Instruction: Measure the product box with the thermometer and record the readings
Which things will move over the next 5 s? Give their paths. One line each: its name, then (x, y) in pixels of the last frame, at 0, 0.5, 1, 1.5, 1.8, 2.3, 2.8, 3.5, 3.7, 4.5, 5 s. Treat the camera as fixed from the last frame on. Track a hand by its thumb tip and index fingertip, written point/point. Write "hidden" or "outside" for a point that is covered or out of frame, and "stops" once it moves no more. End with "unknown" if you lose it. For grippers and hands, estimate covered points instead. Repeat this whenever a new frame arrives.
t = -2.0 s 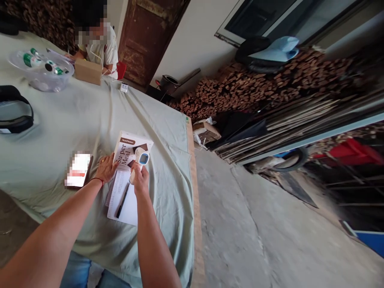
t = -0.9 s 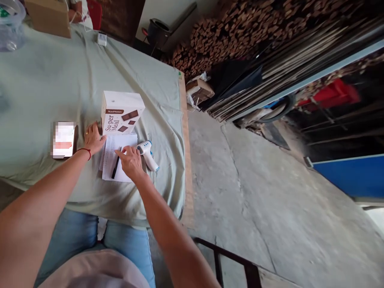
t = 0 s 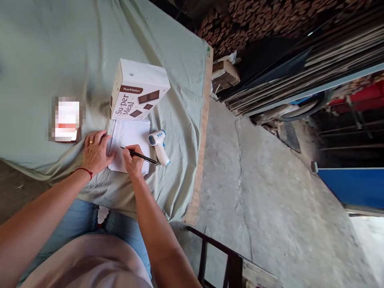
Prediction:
white and blue infrared thermometer: (160, 146) (160, 146) (160, 146) (160, 146) (160, 146) (160, 146) (160, 146) (160, 146) (160, 146) (150, 105) (144, 102)
black pen: (140, 156) (136, 156) (139, 156) (137, 156) (137, 156) (141, 156) (139, 156) (141, 157) (131, 154) stops
white and brown Super Meal box: (138, 90) (138, 90) (138, 90) (138, 90) (138, 90) (138, 90) (138, 90) (138, 90) (138, 90) (131, 92) (129, 94)
left hand: (113, 152)/(112, 138) (113, 152)/(113, 139) (113, 152)/(113, 139) (113, 152)/(113, 139) (113, 152)/(113, 139) (114, 152)/(113, 139) (113, 152)/(114, 139) (113, 151)/(113, 137) (113, 136)/(106, 118) (111, 117)/(102, 104) (111, 117)/(103, 105)
right hand: (126, 149)/(126, 150) (123, 149)/(123, 150) (125, 148)/(124, 150) (125, 149)/(124, 150) (125, 149)/(124, 151) (127, 149)/(126, 150) (126, 149)/(126, 151) (130, 147)/(128, 147) (137, 149)/(131, 140) (147, 114)/(140, 125) (140, 111)/(135, 120)

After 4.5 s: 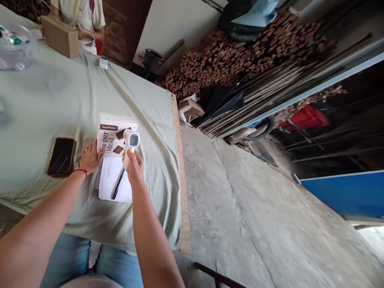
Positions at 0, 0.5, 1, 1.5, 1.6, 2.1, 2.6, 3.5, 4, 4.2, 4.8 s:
white and blue infrared thermometer: (130, 144) (125, 143) (125, 142) (139, 173) (140, 173) (139, 179) stops
left hand: (103, 150)/(96, 140) (103, 150)/(97, 141) (104, 150)/(96, 140) (105, 152)/(101, 142) (106, 153)/(101, 142) (103, 180)/(98, 160) stops
right hand: (129, 150)/(126, 157) (124, 148)/(122, 153) (124, 147)/(121, 151) (138, 178)/(144, 173) (139, 178)/(142, 171) (123, 179)/(123, 180) (114, 179)/(115, 181) stops

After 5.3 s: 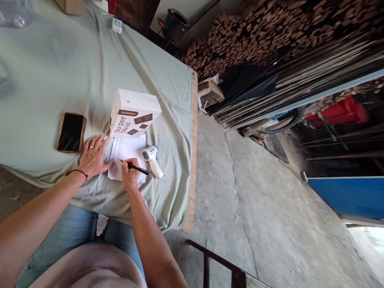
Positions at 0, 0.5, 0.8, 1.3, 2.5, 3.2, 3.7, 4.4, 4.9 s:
white and blue infrared thermometer: (152, 160) (152, 160) (150, 154) (144, 123) (142, 123) (149, 162) stops
black pen: (134, 167) (130, 170) (118, 165) (118, 165) (118, 165) (118, 167) (138, 169) (131, 171) (131, 171)
left hand: (111, 162)/(107, 140) (111, 145)/(104, 125) (113, 137)/(107, 118) (108, 129)/(106, 121) (110, 131)/(106, 120) (109, 152)/(108, 135) (111, 160)/(109, 142) stops
right hand: (125, 161)/(125, 164) (135, 166)/(129, 157) (145, 162)/(150, 155) (139, 132)/(132, 134) (140, 130)/(133, 135) (125, 160)/(119, 158) (126, 162)/(124, 160) (120, 163)/(118, 163) (120, 163)/(119, 164)

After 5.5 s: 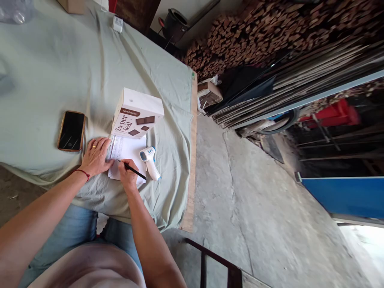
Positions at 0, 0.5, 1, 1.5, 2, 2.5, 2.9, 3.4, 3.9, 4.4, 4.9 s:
white and blue infrared thermometer: (149, 162) (149, 162) (149, 162) (149, 162) (148, 155) (152, 141) (145, 116) (143, 116) (143, 115) (145, 117) (144, 149)
black pen: (133, 170) (133, 170) (135, 170) (131, 172) (125, 172) stops
white and brown Super Meal box: (137, 113) (137, 113) (137, 113) (137, 113) (134, 114) (131, 111) (129, 112) (129, 112) (129, 112) (130, 112) (133, 114)
left hand: (111, 160)/(112, 141) (111, 160)/(112, 141) (111, 160)/(111, 141) (111, 159)/(110, 140) (116, 138)/(108, 116) (112, 128)/(108, 118) (109, 126)/(108, 120) (110, 127)/(109, 120) stops
right hand: (122, 162)/(120, 163) (122, 163)/(121, 163) (124, 163)/(122, 163) (130, 162)/(128, 156) (144, 162)/(149, 154) (145, 149)/(143, 144) (139, 123)/(136, 122) (138, 123)/(140, 121) (137, 123)/(139, 120) (138, 125)/(140, 122) (139, 156)/(144, 150)

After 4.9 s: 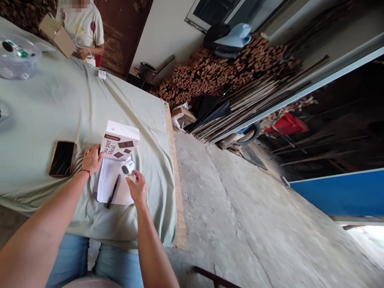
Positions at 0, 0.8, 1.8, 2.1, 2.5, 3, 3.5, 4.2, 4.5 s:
white and blue infrared thermometer: (129, 170) (131, 178) stops
left hand: (102, 154)/(101, 146) (101, 185)/(100, 165) stops

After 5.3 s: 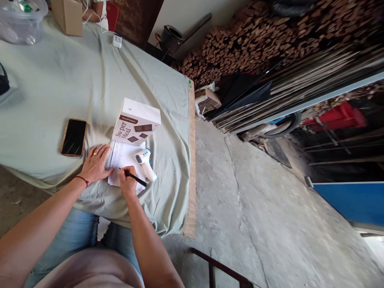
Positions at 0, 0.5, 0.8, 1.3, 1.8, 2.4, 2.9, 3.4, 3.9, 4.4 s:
white and blue infrared thermometer: (145, 163) (145, 163) (145, 163) (145, 163) (144, 155) (144, 119) (142, 117) (144, 113) (154, 130) hidden
black pen: (134, 177) (133, 177) (137, 179) (124, 173) stops
white and brown Super Meal box: (136, 122) (136, 122) (136, 122) (136, 122) (131, 120) (126, 118) (126, 119) (125, 120) (127, 119) (130, 120)
left hand: (111, 167)/(110, 148) (111, 168)/(111, 148) (111, 168)/(111, 148) (109, 156)/(106, 139) unknown
right hand: (123, 169)/(123, 172) (123, 169)/(123, 172) (125, 169)/(125, 171) (135, 168)/(129, 159) (139, 164)/(145, 157) (135, 127)/(131, 135) (135, 126)/(129, 135) (138, 122)/(131, 134) (141, 140)/(135, 149) unknown

